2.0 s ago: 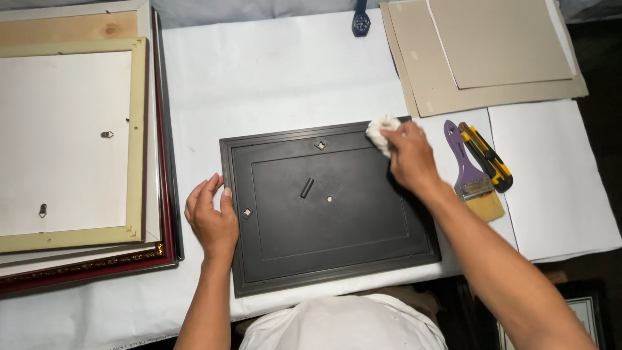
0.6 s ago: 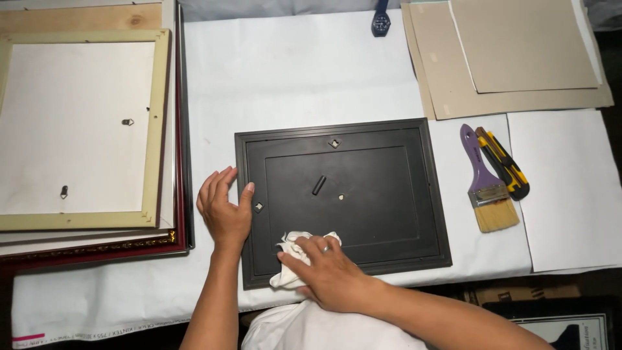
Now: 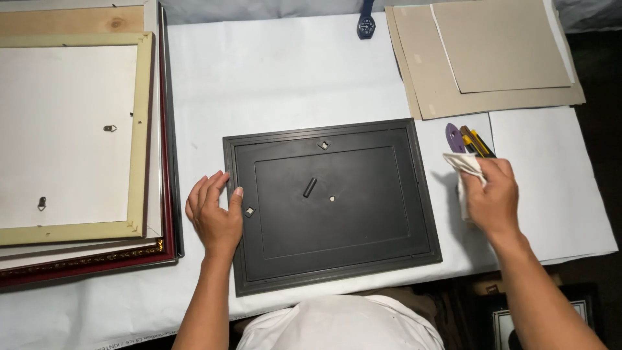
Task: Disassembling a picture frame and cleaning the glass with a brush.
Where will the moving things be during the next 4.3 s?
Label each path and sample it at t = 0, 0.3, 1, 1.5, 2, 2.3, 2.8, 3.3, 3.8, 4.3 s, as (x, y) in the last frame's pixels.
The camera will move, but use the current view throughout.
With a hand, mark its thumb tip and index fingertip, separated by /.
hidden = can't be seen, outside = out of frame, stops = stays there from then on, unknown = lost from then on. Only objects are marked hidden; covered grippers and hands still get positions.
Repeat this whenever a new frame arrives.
white cloth: (466, 177) (495, 195) stops
left hand: (241, 188)/(228, 175) (253, 164)/(246, 151) (252, 154)/(241, 144) (234, 204)/(235, 197) (231, 200)/(233, 196) (243, 214)/(240, 212) (260, 286)/(261, 282) (238, 233)/(236, 233) (236, 209)/(233, 214) (243, 160)/(239, 156)
right hand: (462, 173)/(465, 164) (401, 158)/(401, 144) (409, 131)/(410, 128) (413, 180)/(415, 181) (415, 180)/(416, 180) (410, 204)/(417, 201) (411, 264)/(410, 260) (415, 204)/(419, 205) (414, 181)/(420, 186) (387, 140)/(392, 137)

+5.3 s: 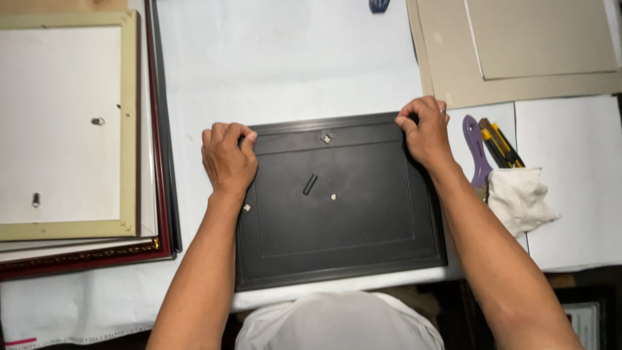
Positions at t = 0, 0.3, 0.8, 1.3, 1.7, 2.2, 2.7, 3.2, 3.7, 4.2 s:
black frame backing board: (333, 199) (333, 199) (333, 199) (333, 199) (333, 199) (333, 199) (333, 199) (333, 199) (331, 205) (357, 253)
left hand: (254, 135)/(248, 140) (250, 144)/(244, 142) (238, 204)/(236, 205) (238, 199)/(235, 205) (252, 254)/(248, 247) (261, 273)/(259, 271) (246, 238)/(240, 231) (247, 199)/(244, 202) (244, 201)/(243, 206) (262, 239)/(243, 178)
right hand: (396, 121)/(402, 121) (409, 132)/(417, 122) (431, 177)/(435, 181) (429, 175)/(432, 179) (419, 243)/(417, 238) (417, 253)/(414, 251) (421, 233)/(421, 222) (408, 207)/(413, 201) (398, 208)/(405, 200) (413, 180)/(433, 141)

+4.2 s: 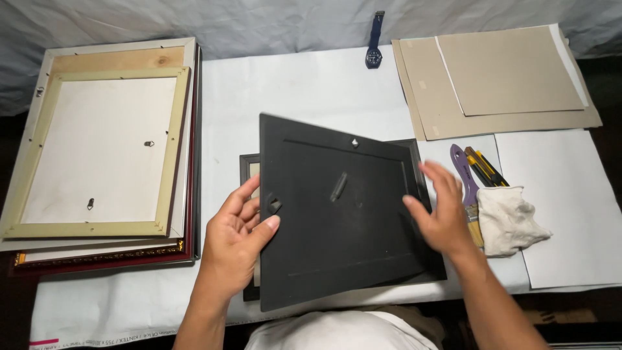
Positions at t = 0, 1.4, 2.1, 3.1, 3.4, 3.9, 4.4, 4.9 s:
black frame backing board: (345, 212) (288, 38) (264, 30) (272, 35) stops
beige paper insert sheet: (255, 171) (255, 171) (255, 171) (255, 171) (255, 171) (328, 204) (330, 203) (310, 214)
left hand: (274, 225)/(264, 178) (217, 49)/(206, 39) (212, 57)/(191, 32) (246, 178)/(237, 158) (256, 179)/(247, 160) (263, 181)/(252, 163) (273, 193)/(252, 174) (278, 192)/(259, 167)
right hand: (408, 200)/(419, 165) (342, 69)/(349, 58) (320, 70)/(334, 47) (386, 163)/(407, 139) (380, 166)/(394, 142) (375, 181)/(379, 153) (369, 192)/(380, 156) (360, 211)/(340, 169)

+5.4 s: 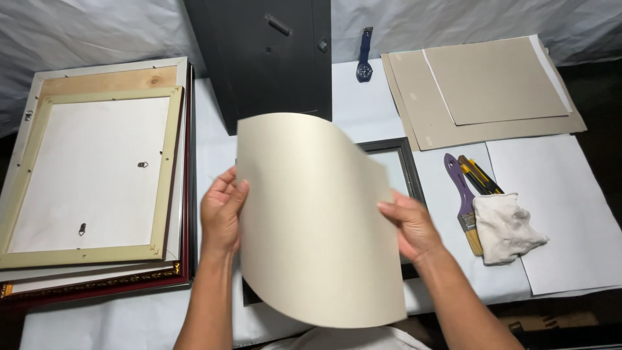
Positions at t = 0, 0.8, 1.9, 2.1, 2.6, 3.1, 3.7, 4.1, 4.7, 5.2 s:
white cloth: (506, 227) (506, 227) (506, 227) (506, 227) (503, 210) (471, 199) (457, 180) stops
beige paper insert sheet: (316, 222) (333, 189) (605, 238) (578, 211) (561, 210) stops
purple-handled paintbrush: (466, 203) (466, 203) (466, 203) (466, 203) (466, 203) (466, 203) (482, 192) (555, 173) (314, 162) (431, 145)
left hand: (243, 182)/(237, 167) (252, 186)/(247, 191) (257, 202)/(248, 192) (256, 202)/(246, 192) (251, 202)/(243, 187) (253, 200)/(244, 187) (253, 204)/(241, 186) (253, 205)/(237, 185) stops
right hand: (383, 204)/(377, 184) (402, 148)/(411, 161) outside outside (503, 224)/(526, 200) (474, 203)/(483, 188) (478, 214)/(493, 190) (523, 173)/(534, 170) (301, 162)/(303, 150) (414, 147)/(415, 133)

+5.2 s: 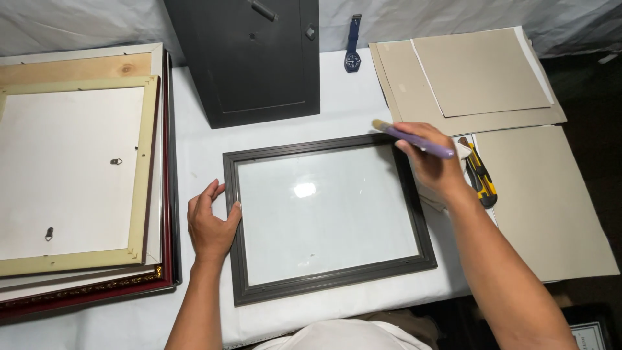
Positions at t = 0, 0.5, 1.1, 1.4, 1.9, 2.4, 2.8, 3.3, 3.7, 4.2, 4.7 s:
purple-handled paintbrush: (411, 139) (431, 219) (351, 230) (303, 208) (244, 183) (285, 163) (319, 144) (285, 179) (367, 171) (265, 211) (427, 182)
left hand: (236, 206)/(217, 181) (236, 209)/(224, 186) (225, 203)/(219, 190) (227, 200)/(218, 188) (203, 198)/(209, 187) (234, 203)/(217, 182) (233, 205)/(213, 180) (230, 202)/(216, 182) stops
right hand: (395, 142)/(397, 129) (413, 229)/(404, 219) (343, 239)/(333, 231) (296, 222)/(294, 210) (238, 199)/(233, 187) (270, 162)/(270, 152) (313, 147)/(310, 133) (273, 177)/(270, 163) (357, 174)/(352, 161) (255, 212)/(249, 196) (412, 185)/(408, 174)

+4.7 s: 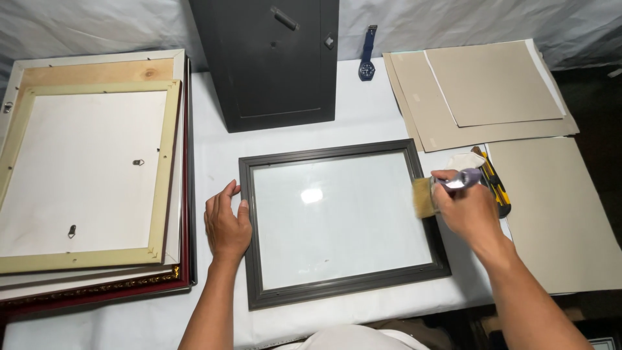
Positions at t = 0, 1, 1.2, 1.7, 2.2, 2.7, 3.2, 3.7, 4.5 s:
purple-handled paintbrush: (445, 188) (317, 261) (424, 238) (431, 128) (468, 250) (409, 227) (275, 194) (305, 276) (426, 134)
left hand: (243, 202)/(236, 182) (243, 202)/(235, 180) (244, 204)/(236, 182) (414, 311)/(414, 274) (407, 308)/(415, 270) (341, 299)/(325, 263) (299, 306)/(242, 262) (292, 305)/(245, 261) (297, 305)/(244, 262)
right hand: (428, 191)/(424, 180) (307, 269)/(295, 247) (413, 241)/(405, 222) (424, 137)/(422, 125) (457, 253)/(450, 234) (390, 226)/(383, 205) (267, 198)/(265, 186) (296, 267)/(284, 257) (420, 135)/(415, 128)

